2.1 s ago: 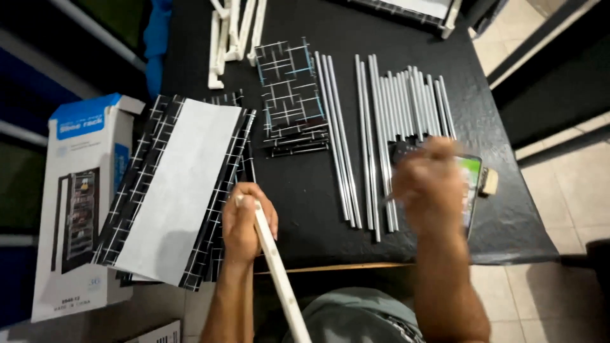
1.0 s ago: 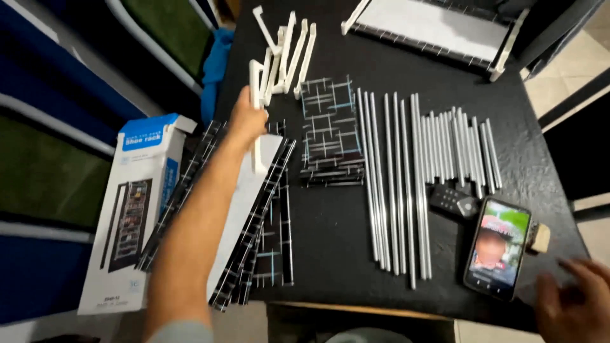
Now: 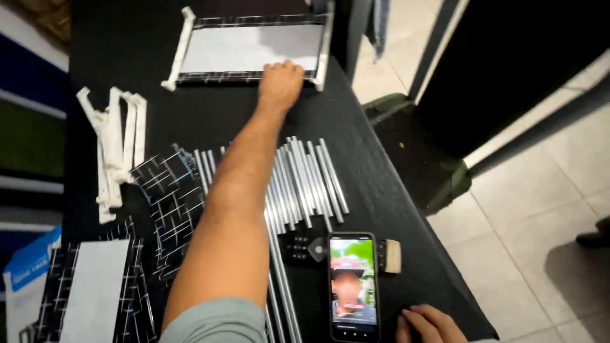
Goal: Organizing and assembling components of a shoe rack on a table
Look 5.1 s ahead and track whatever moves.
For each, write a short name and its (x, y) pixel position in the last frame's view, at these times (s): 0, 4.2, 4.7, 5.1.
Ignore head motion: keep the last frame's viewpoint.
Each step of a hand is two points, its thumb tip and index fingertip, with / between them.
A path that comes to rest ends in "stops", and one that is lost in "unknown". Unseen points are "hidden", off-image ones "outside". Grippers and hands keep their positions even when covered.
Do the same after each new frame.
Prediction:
white plastic side bracket: (324, 50) hidden outside outside
white plastic side bracket: (179, 49) hidden hidden outside
black and white fabric shelf panel: (252, 50) hidden outside outside
right hand: (403, 310)/(404, 309) outside outside unknown

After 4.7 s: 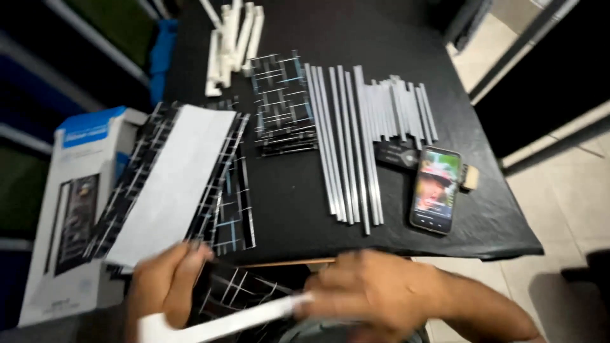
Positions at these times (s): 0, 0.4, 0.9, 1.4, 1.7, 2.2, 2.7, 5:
white plastic side bracket: (229, 322) (325, 294) (340, 282) (359, 267) (374, 255) (287, 20) (266, 40) (266, 40)
black and white fabric shelf panel: (238, 300) outside outside outside (259, 314) (232, 294) (204, 274) (165, 182)
left hand: (200, 258)/(213, 271) (328, 324)/(326, 332) outside (307, 341)/outside (260, 312)/(233, 325) unknown

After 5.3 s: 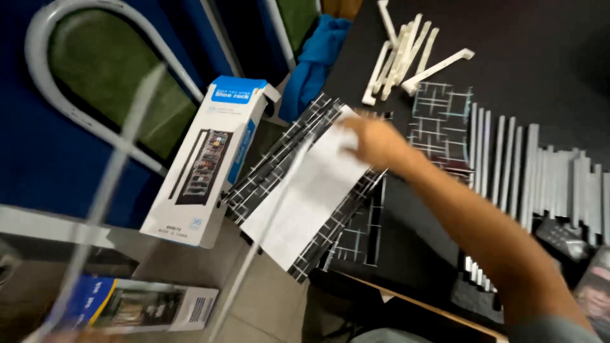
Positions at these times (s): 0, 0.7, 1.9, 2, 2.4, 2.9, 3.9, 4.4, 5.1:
white plastic side bracket: hidden (440, 205) (436, 195) (440, 183) (431, 187) (396, 182) (528, 315) (482, 319) (444, 316)
long silver metal rod: hidden (524, 96) (528, 95) (526, 90) (522, 90) (482, 75) outside outside (529, 188)
right hand: (346, 152)/(341, 128) outside/(570, 262) outside/(574, 246) outside/(583, 254) outside/(564, 237) outside outside outside (512, 253)/(528, 218)

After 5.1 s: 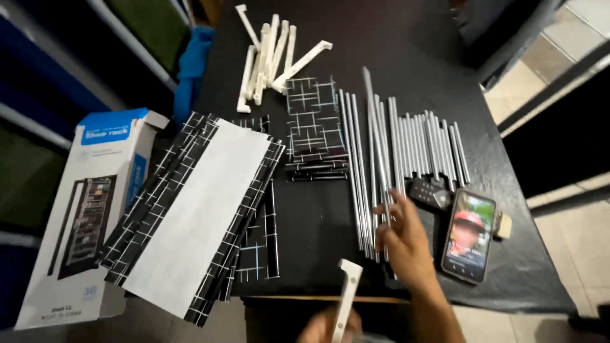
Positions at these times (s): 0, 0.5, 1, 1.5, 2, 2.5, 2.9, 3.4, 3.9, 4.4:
white plastic side bracket: (343, 310) (279, 221) (303, 55) stops
black and white fabric shelf panel: (194, 216) (194, 216) (201, 213) (208, 209) (199, 201) (191, 201) (185, 201) (182, 204) hidden hidden
stack of black and white fabric panels: (224, 267) (224, 267) (224, 267) (224, 267) (224, 267) (224, 267) (215, 246) (194, 220) (127, 172) (218, 206)
long silver metal rod: (379, 167) (389, 187) hidden hidden hidden hidden hidden hidden hidden hidden
left hand: (341, 324)/(352, 300) (272, 256)/(275, 205) (288, 84)/(286, 68) (233, 213)/(228, 199) (237, 212)/(237, 201) (215, 203)/(230, 190) (212, 201)/(221, 184) (225, 215)/(221, 202) (75, 170)/(68, 105) (186, 192)/(171, 165)
right hand: (384, 229)/(388, 193) (398, 253)/(405, 231) (429, 298)/(430, 295) (381, 288)/(384, 287) (370, 292)/(375, 291) (371, 291)/(375, 289) (372, 290)/(375, 288) (372, 290)/(375, 288) (371, 292)/(375, 291) (369, 290)/(371, 287)

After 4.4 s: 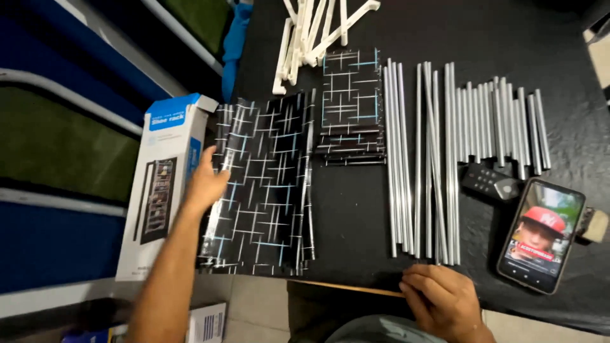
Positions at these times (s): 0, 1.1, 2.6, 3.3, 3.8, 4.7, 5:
stack of black and white fabric panels: (257, 186) (258, 181) (257, 244) (292, 258) (322, 229) (305, 186) (305, 186)
large black grid-patterned fabric panel: (309, 191) (309, 191) (309, 191) (345, 190) (389, 174) stops
stack of small grid-patterned fabric pieces: (351, 107) (352, 97) (257, 174) (294, 180) (333, 154) (332, 148) (332, 148)
left hand: (227, 173)/(213, 146) (345, 122)/(351, 115) (252, 230)/(269, 207) (279, 208)/(255, 170) (317, 182)/(292, 145) (476, 158)/(427, 107) (464, 168)/(435, 105)
right hand: (402, 284)/(405, 282) (401, 284)/(405, 281) (399, 284)/(402, 281) (374, 279)/(375, 266) (448, 273)/(456, 268) (572, 277)/(578, 278) (579, 286)/(589, 286)

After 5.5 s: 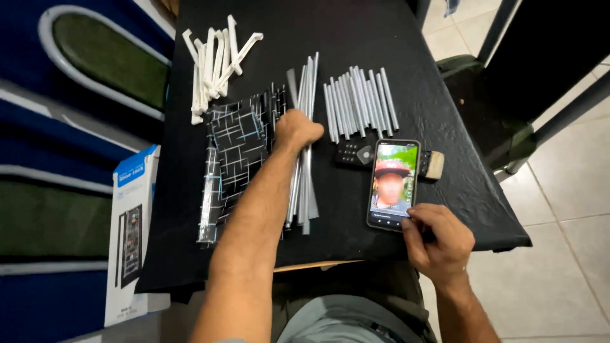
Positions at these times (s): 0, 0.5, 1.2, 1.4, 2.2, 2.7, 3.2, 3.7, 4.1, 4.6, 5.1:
bundle of long silver rods: (304, 141) (308, 148) (227, 114) (132, 105) (213, 122) (246, 164) (260, 164) stops
left hand: (310, 135)/(296, 126) (307, 136)/(303, 133) (237, 104)/(232, 91) (138, 93)/(140, 87) (220, 133)/(214, 121) (249, 187)/(226, 156) (264, 180)/(249, 151) (270, 180)/(247, 156) (319, 133)/(315, 117) (352, 97)/(345, 99) (351, 102)/(355, 104)
right hand: (406, 219)/(412, 216) (399, 216)/(403, 214) (400, 209)/(402, 209) (403, 206)/(402, 207) (406, 202)/(405, 203) (400, 203)/(401, 205) (402, 202)/(403, 203) (401, 201)/(402, 202) (375, 108)/(392, 94) (343, 102)/(371, 91) (339, 98)/(364, 89)

